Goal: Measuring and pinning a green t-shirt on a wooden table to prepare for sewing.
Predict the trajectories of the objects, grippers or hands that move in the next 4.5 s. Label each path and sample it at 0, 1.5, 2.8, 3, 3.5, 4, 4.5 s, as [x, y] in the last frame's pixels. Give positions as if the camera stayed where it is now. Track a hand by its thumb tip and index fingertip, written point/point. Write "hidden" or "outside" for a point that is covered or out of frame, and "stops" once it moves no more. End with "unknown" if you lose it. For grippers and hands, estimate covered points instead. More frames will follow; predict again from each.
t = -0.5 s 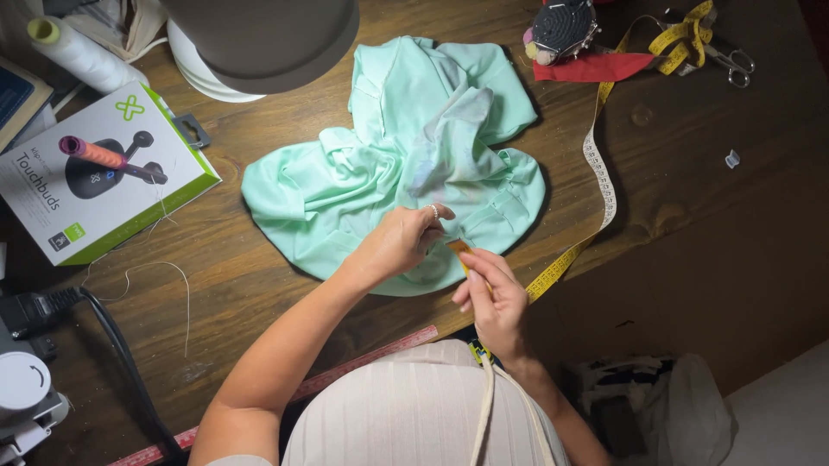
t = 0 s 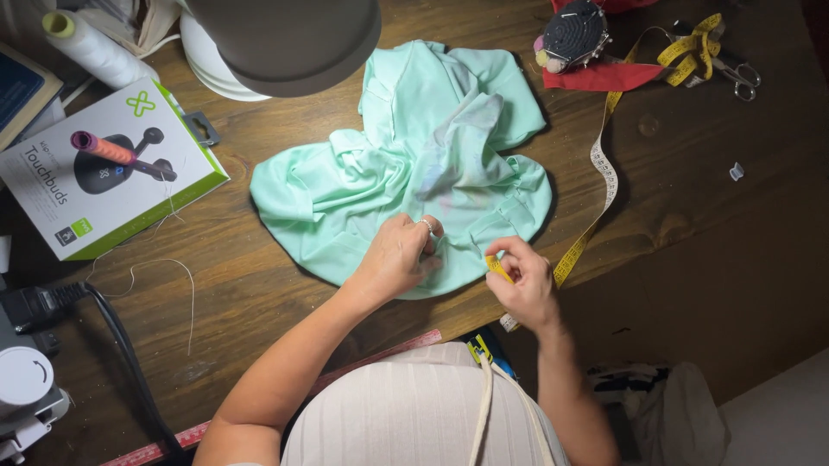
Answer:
yellow and white measuring tape: [610, 188] [612, 185] [612, 186] [613, 189] [611, 186] [610, 188] [590, 189]
left hand: [435, 265]/[437, 237] [437, 249]/[433, 243] [441, 246]/[439, 243] [444, 244]/[440, 243] [437, 247]/[435, 245] [440, 249]/[438, 240] [442, 254]/[440, 244]
right hand: [492, 272]/[491, 252] [488, 268]/[495, 245] [465, 260]/[458, 255] [464, 259]/[461, 252] [474, 285]/[481, 285] [485, 282]/[483, 279] [477, 283]/[476, 278]

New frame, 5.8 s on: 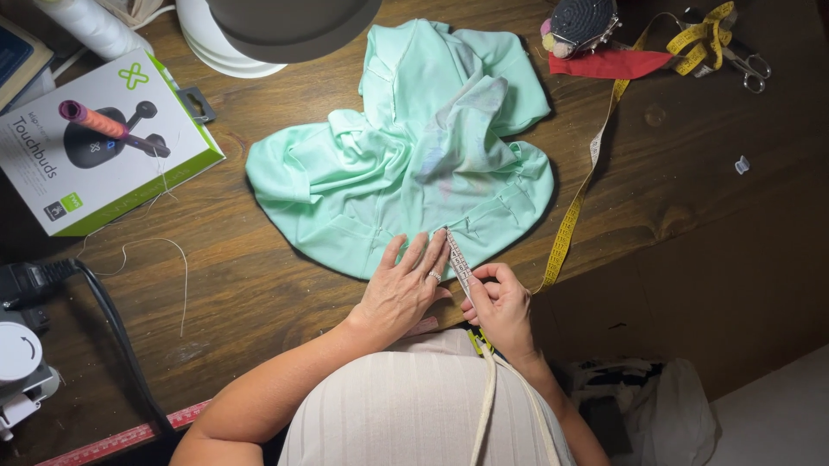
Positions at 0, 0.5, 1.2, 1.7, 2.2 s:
yellow and white measuring tape: [588, 179] [588, 177] [603, 153] stops
left hand: [451, 296]/[450, 245] [447, 283]/[438, 271] [454, 284]/[455, 276] [475, 297]/[467, 269] [481, 298]/[465, 270]
right hand: [474, 280]/[475, 276] [566, 244]/[569, 235] [481, 273]/[477, 273] [457, 246]/[447, 239] [454, 235]/[452, 232]

